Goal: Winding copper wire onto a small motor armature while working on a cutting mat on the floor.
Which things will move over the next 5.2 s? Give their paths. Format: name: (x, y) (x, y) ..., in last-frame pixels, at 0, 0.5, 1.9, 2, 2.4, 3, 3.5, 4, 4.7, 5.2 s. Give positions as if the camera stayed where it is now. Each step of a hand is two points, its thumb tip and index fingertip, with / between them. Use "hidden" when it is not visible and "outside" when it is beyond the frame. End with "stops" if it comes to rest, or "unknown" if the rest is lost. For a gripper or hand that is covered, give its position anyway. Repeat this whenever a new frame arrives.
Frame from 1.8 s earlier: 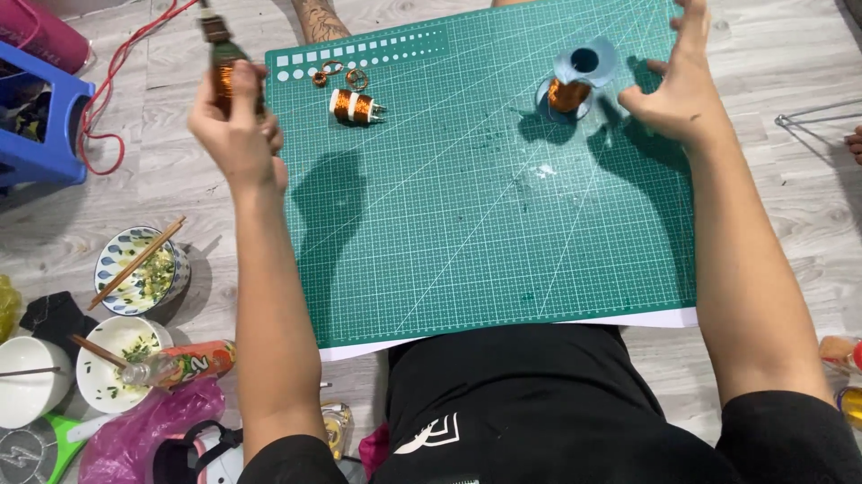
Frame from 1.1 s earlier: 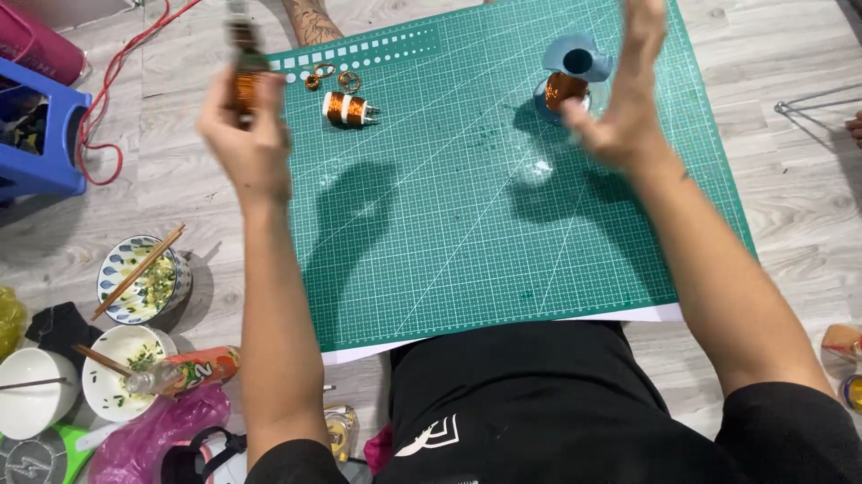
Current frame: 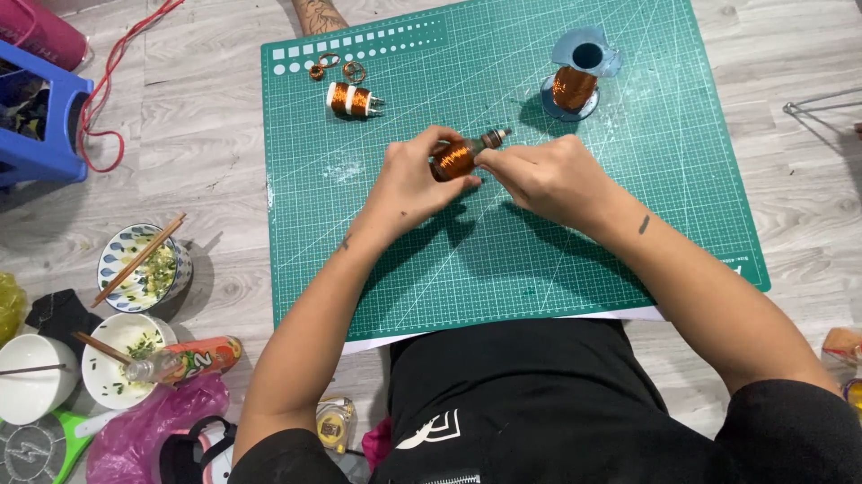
copper-wound motor armature: (457, 160) (487, 190) (471, 174) (482, 182) (489, 205) (442, 147) (480, 194) (473, 193) (446, 149) (400, 118)
blue spool of copper wire: (576, 79) (576, 79) (576, 79) (576, 79) (576, 79) (576, 79) (576, 79) (576, 79) (526, 133) (540, 135)
left hand: (469, 184)/(459, 140) (487, 200)/(495, 164) (467, 192)/(472, 151) (476, 198)/(485, 158) (480, 216)/(494, 177) (440, 164)/(439, 123) (467, 202)/(483, 166) (474, 210)/(488, 168) (472, 173)/(457, 127) (429, 133)/(417, 100)
right hand: (490, 153)/(477, 149) (504, 138)/(494, 144) (500, 157)/(494, 165) (502, 151)/(498, 161) (508, 142)/(497, 157) (485, 178)/(482, 181) (500, 148)/(490, 157) (503, 155)/(497, 163) (492, 154)/(500, 144) (542, 153)/(524, 77)

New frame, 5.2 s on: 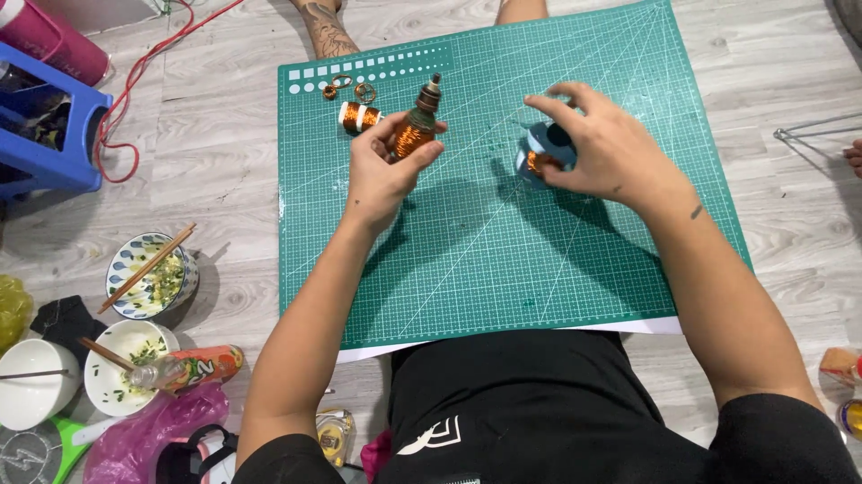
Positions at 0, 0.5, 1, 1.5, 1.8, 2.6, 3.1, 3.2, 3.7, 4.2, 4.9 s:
copper-wound motor armature: (415, 133) (390, 123) (367, 114) (343, 93) (235, 53) (182, 28) (116, 4) (105, 10) (182, 24) (172, 27) (77, 39)
blue spool of copper wire: (547, 152) (579, 129) (582, 144) (596, 183) (610, 177) (597, 180) (607, 173) (637, 147) (672, 105) (620, 138) (649, 137)
left hand: (441, 147)/(431, 117) (419, 135)/(410, 107) (398, 120)/(392, 99) (372, 97)/(362, 86) (264, 47)/(250, 51) (215, 32)/(204, 28) (152, 6)/(137, 9) (144, 10)/(127, 13) (212, 28)/(200, 21) (204, 31)/(194, 18) (108, 36)/(98, 29)
right hand: (548, 170)/(532, 99) (563, 119)/(596, 119) (593, 140)/(608, 135) (574, 168)/(615, 182) (590, 180)/(617, 176) (594, 163)/(611, 165) (626, 178)/(558, 133) (661, 143)/(584, 98) (602, 158)/(594, 112) (576, 197)/(561, 171) (586, 151)/(627, 71)

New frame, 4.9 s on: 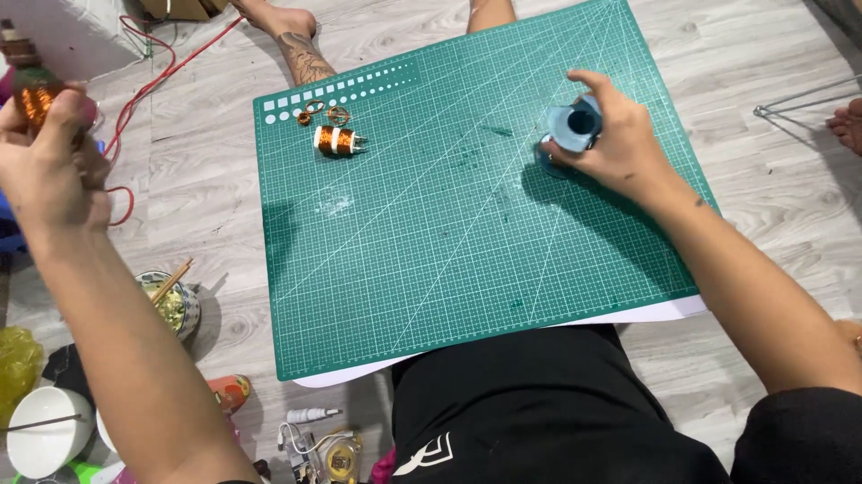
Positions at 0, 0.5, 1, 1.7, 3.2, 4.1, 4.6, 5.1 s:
copper-wound motor armature: (40, 102) (23, 116) outside (404, 171) (471, 208) (427, 176) (451, 203) (457, 207)
blue spool of copper wire: (570, 136) (560, 124) (568, 100) stops
left hand: (69, 96)/(60, 91) (59, 110)/(47, 108) (22, 131)/(29, 126) (441, 186)/(419, 145) (462, 219)/(466, 184) (418, 194)/(416, 157) (435, 222)/(444, 186) (443, 229)/(448, 186)
right hand: (545, 152)/(570, 72) (539, 146)/(591, 28) (642, 114)/(682, 0) (463, 203)/(454, 113) (478, 155)/(476, 160) (466, 206)/(464, 204) (470, 199)/(467, 195) (469, 191)/(468, 192)

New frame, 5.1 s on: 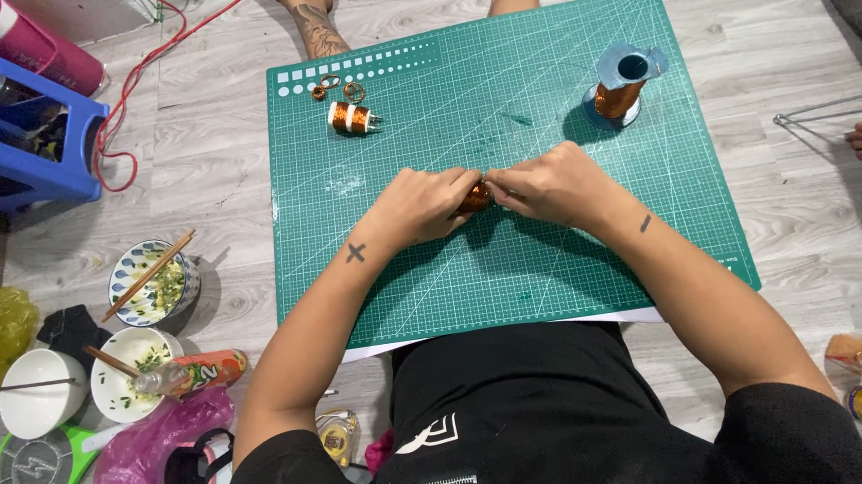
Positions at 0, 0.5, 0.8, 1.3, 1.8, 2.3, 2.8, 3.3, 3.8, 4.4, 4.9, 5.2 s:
copper-wound motor armature: (477, 196) (483, 197) (487, 203) (488, 203) (480, 206) (455, 180) (426, 148) (427, 150) (442, 156) (457, 168) stops
left hand: (461, 218)/(470, 175) (468, 208)/(480, 173) (474, 212)/(486, 178) (483, 216)/(496, 185) (494, 226)/(493, 186) (451, 173)/(456, 148) (417, 128)/(441, 125) (427, 133)/(438, 132) (450, 155)/(450, 147) (466, 167)/(466, 159) (467, 164)/(467, 162) (464, 160)/(468, 160)
right hand: (494, 181)/(492, 182) (509, 163)/(501, 164) (514, 151)/(501, 153) (517, 136)/(509, 140) (520, 129)/(510, 134) (521, 125)/(513, 131) (520, 135)/(500, 139) (525, 131)/(508, 135) (501, 174)/(495, 151) (485, 167)/(491, 164) (485, 174)/(491, 172) (492, 173)/(495, 169)

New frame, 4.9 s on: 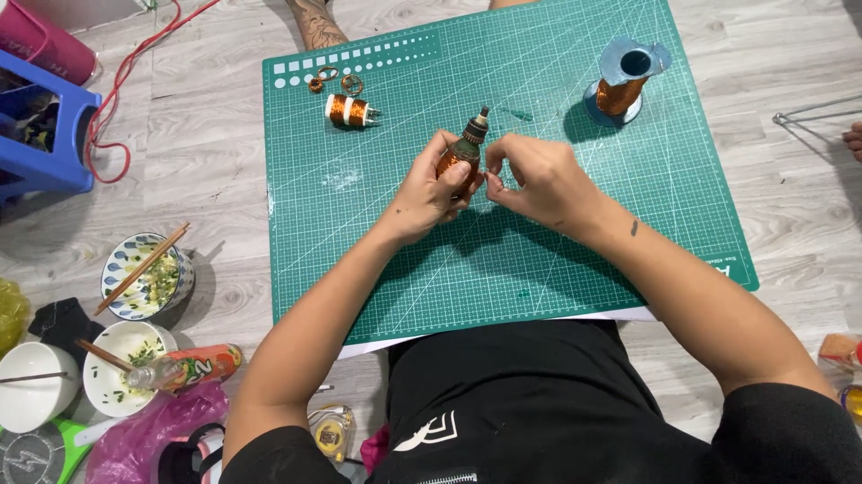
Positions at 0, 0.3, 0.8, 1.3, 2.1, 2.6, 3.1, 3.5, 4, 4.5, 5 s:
copper-wound motor armature: (459, 161) (459, 160) (459, 161) (456, 158) (448, 147) (430, 138) (414, 132) (457, 173) (492, 205) (478, 195) (468, 186)
left hand: (469, 159)/(469, 156) (466, 155)/(470, 154) (467, 160)/(470, 157) (461, 153)/(466, 152) (455, 142)/(457, 142) (439, 134)/(439, 130) (430, 128)/(424, 121) (472, 184)/(457, 158) (500, 234)/(482, 185) (476, 208)/(472, 167) (450, 206)/(455, 173)
right hand: (487, 169)/(494, 167) (494, 168)/(498, 164) (487, 165)/(485, 158) (488, 171)/(481, 161) (493, 177)/(483, 166) (497, 160)/(474, 136) (494, 181)/(473, 175) (500, 184)/(466, 181) (511, 155)/(490, 155) (506, 180)/(481, 177) (492, 185)/(491, 194)

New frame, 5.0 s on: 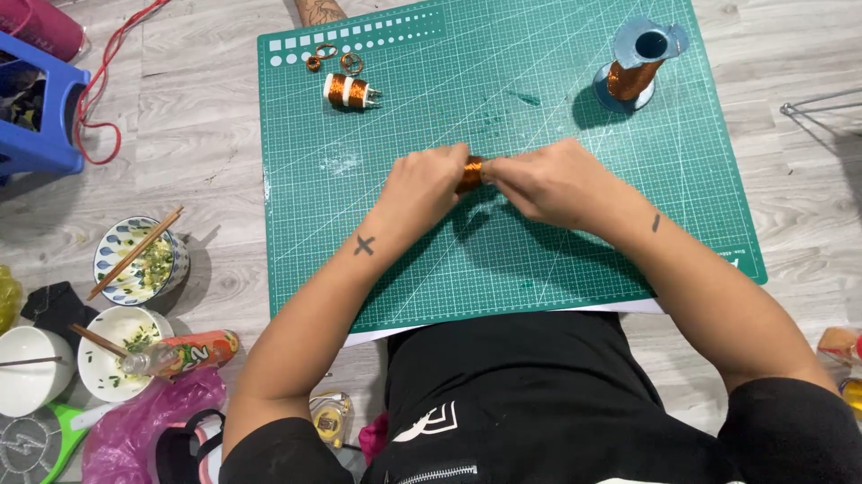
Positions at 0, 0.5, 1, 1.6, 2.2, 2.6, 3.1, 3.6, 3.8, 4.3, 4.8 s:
copper-wound motor armature: (470, 172) (488, 183) (463, 159) (476, 180) (446, 142) (411, 113) (357, 87) (297, 66) (289, 65) (206, 64) (446, 131)
blue spool of copper wire: (634, 71) (634, 71) (634, 71) (634, 71) (563, 115) (578, 111) (585, 79) (605, 61) (598, 55) (596, 30) (596, 30)
left hand: (451, 192)/(457, 158) (488, 182)/(481, 159) (444, 159)/(443, 145) (487, 186)/(490, 143) (465, 153)/(456, 122) (435, 121)/(423, 99) (385, 90)/(369, 78) (326, 66)/(312, 56) (320, 65)/(306, 63) (240, 55)/(222, 54) (473, 149)/(462, 118)
right hand: (497, 170)/(495, 179) (504, 145)/(498, 163) (496, 167)/(486, 167) (507, 149)/(502, 151) (549, 92)/(554, 70) (565, 112)/(580, 38) (562, 87)/(592, 9) (630, 89)/outside (561, 77)/outside (681, 52)/outside (482, 152)/(487, 68)

